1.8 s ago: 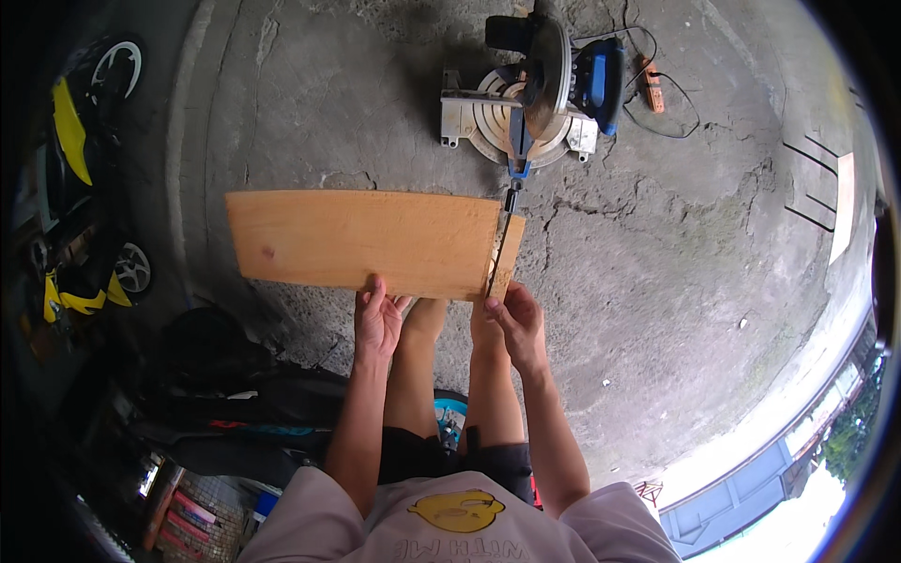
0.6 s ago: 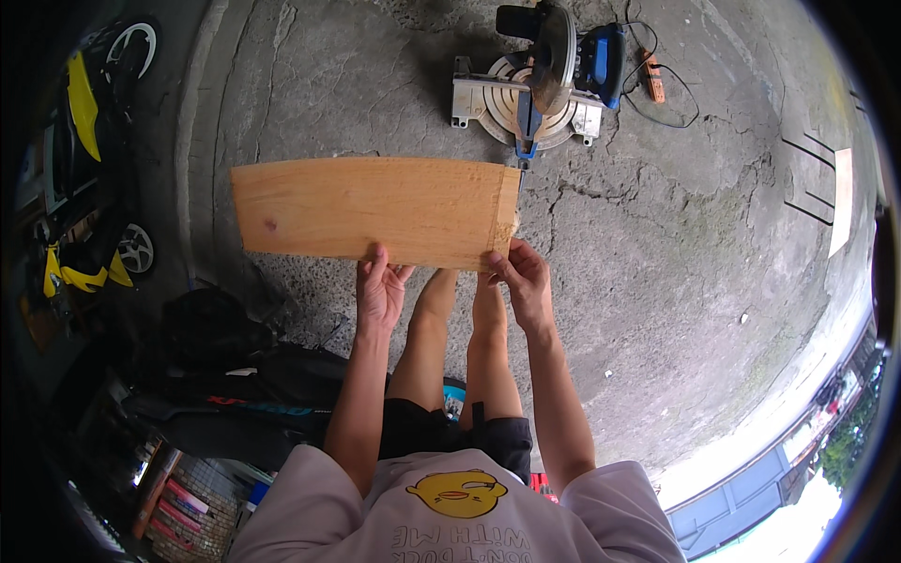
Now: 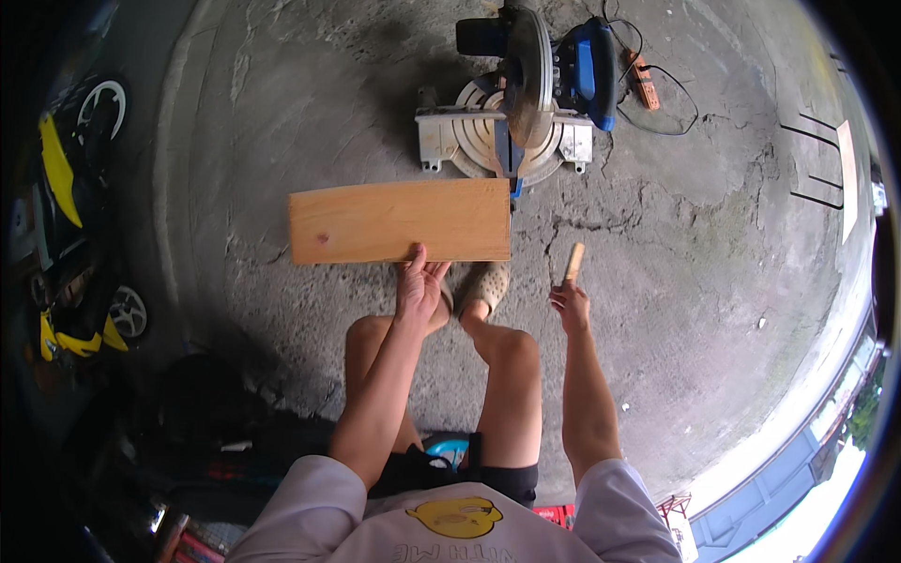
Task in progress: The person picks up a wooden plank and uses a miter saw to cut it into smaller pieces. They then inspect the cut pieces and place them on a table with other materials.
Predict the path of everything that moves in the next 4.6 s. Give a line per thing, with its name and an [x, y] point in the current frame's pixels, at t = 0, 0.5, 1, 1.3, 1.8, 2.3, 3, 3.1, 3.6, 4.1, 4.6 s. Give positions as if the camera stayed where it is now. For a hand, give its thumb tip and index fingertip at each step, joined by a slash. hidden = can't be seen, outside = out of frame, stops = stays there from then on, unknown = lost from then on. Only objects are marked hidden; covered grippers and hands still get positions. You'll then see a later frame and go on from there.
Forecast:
wide wooden plank: [400, 221] [433, 151] [436, 144] [436, 145] [438, 146] [435, 146] [435, 146] [437, 146] [432, 150] stops
narrow wood offcut: [573, 266] [582, 228] stops
blue and silver miter saw: [532, 82] [532, 82] [541, 81] [531, 94] [519, 131] [523, 132] [525, 134] [526, 132] stops
left hand: [418, 246]/[422, 240] [453, 166]/[452, 160] [463, 159]/[464, 178] [458, 160]/[456, 163] [486, 161]/[473, 159] [483, 160]/[473, 160] [485, 166]/[483, 183] [495, 175]/[479, 185] [481, 179]/[492, 138] stops
right hand: [570, 278]/[559, 283] [670, 95]/[663, 79] [599, 3]/[603, 15] [598, 23]/[605, 32] [617, 126]/[624, 118] [634, 140]/[623, 126] [627, 147]/[614, 131] [626, 149]/[613, 133] [624, 143]/[608, 133] [616, 148]/[600, 137] [612, 147]/[596, 138]

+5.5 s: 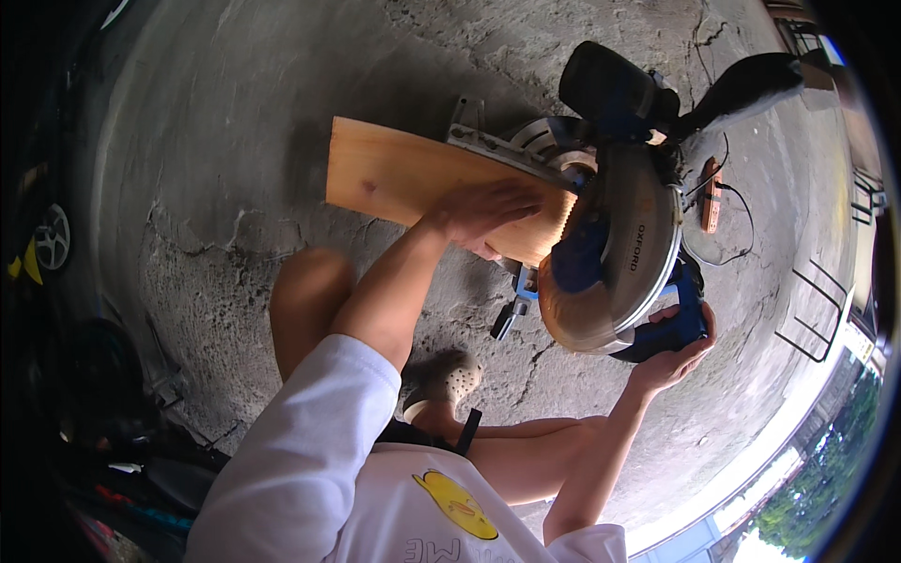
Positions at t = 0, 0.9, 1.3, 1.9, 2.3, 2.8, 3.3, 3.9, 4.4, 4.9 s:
right hand: [716, 345]/[704, 303] [732, 337]/[720, 299] [729, 340]/[718, 298] [726, 340]/[714, 297] [723, 341]/[710, 297] stops

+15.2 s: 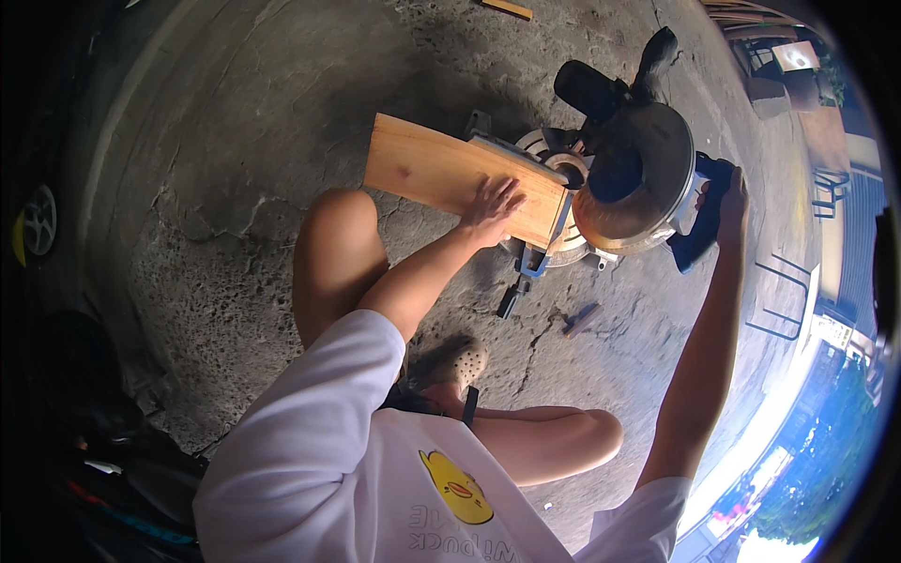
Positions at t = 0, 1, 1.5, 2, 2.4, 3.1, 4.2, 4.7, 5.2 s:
blue and silver miter saw: [636, 176] [622, 194] [609, 205] [605, 209] [605, 212] [603, 213] stops
left hand: [506, 237]/[525, 195] [494, 233]/[522, 197] [507, 215]/[519, 202] stops
right hand: [738, 169]/[716, 165] [723, 216]/[704, 201] [703, 252]/[688, 232] [696, 262]/[682, 239] [695, 267]/[680, 243] [689, 271]/[676, 247] [680, 278]/[668, 253] stops

